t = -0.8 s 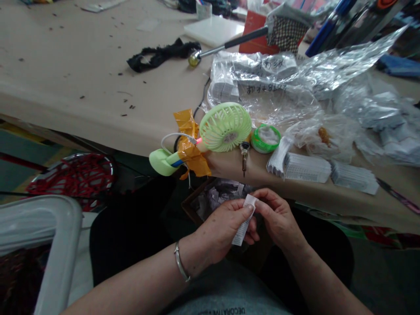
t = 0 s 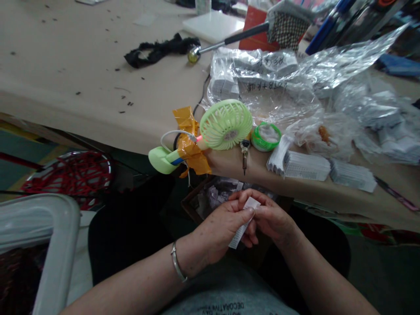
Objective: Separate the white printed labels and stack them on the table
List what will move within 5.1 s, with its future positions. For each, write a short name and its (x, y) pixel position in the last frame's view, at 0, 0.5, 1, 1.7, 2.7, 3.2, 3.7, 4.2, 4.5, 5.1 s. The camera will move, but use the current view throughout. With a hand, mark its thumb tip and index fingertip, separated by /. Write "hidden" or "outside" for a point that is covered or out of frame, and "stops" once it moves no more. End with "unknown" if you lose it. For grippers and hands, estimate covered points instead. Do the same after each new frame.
bunch of white printed labels: (244, 222) (241, 198) (244, 183) (244, 179) hidden hidden hidden hidden hidden hidden
bunch of white printed labels: hidden hidden hidden hidden hidden (285, 178) (273, 194) (274, 207) (278, 210) (272, 215)
left hand: (259, 208)/(259, 224) (250, 197)/(251, 210) (242, 184)/(247, 187) (240, 177)/(244, 183) (242, 196)/(247, 196) (290, 184)/(289, 191) (283, 194)/(283, 197) (285, 197)/(290, 204) (293, 202)/(295, 208) (283, 202)/(284, 209)
right hand: (249, 210)/(240, 202) (247, 194)/(247, 197) (247, 183)/(245, 187) (247, 178)/(246, 181) (284, 178)/(283, 176) (282, 193)/(285, 196) (295, 183)/(297, 171) (298, 201)/(292, 200) (283, 217)/(271, 220) (329, 192)/(342, 176)

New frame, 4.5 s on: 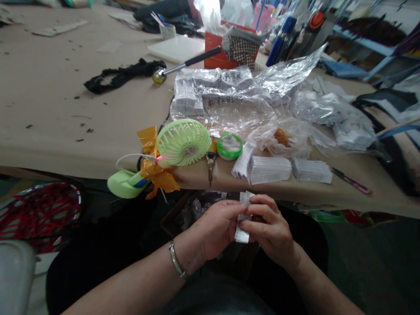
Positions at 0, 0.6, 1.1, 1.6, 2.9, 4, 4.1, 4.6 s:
bunch of white printed labels: (243, 218) (243, 222) (243, 225) (240, 227) (239, 228) (228, 230) (229, 231) (233, 240)
white printed label: hidden hidden hidden (305, 182) (247, 236) hidden hidden hidden
left hand: (255, 208)/(258, 213) (252, 208)/(255, 214) (250, 210)/(255, 216) (246, 212)/(251, 218) (250, 216)/(254, 221) (238, 214)/(244, 220) (238, 214)/(245, 222) (245, 226)/(247, 242)
right hand: (250, 223)/(240, 228) (296, 190)/(304, 173) (310, 188)/(307, 186) (311, 189)/(308, 186) (256, 239)/(251, 246) (246, 234)/(242, 225) (250, 222)/(247, 207) (243, 233)/(231, 221)

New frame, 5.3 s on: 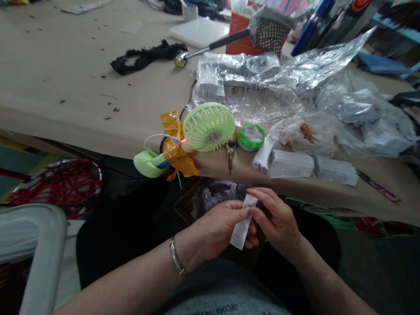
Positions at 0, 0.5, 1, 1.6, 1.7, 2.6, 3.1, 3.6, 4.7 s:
bunch of white printed labels: (243, 221) (236, 218) (225, 210) (229, 183) (230, 182) (224, 182) hidden hidden hidden
bunch of white printed labels: hidden hidden hidden hidden hidden hidden hidden (268, 174) (250, 204)
left hand: (259, 209)/(258, 218) (247, 202)/(250, 210) (233, 196)/(238, 209) (226, 179)/(231, 185) (226, 178)/(231, 185) (220, 185)/(225, 190) (219, 191)/(223, 190) (233, 202)/(237, 202) (262, 193)/(263, 198)
right hand: (253, 208)/(246, 192) (246, 195)/(246, 198) (232, 189)/(233, 193) (233, 180)/(232, 185) (233, 179)/(233, 184) (246, 184)/(243, 184) (264, 148)/(261, 138) (269, 178)/(268, 175) (288, 181)/(283, 179)

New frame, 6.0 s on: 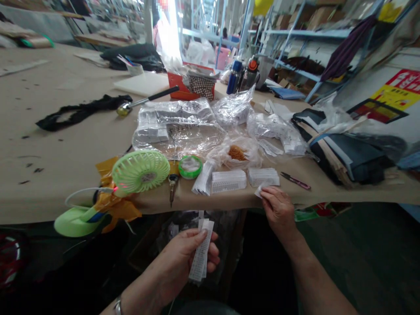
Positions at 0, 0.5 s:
bunch of white printed labels: (201, 250) (190, 252)
white printed label: (261, 190) (188, 271)
left hand: (210, 230)/(214, 238) (205, 235)/(203, 241)
right hand: (263, 198)/(259, 193) (197, 274)/(188, 283)

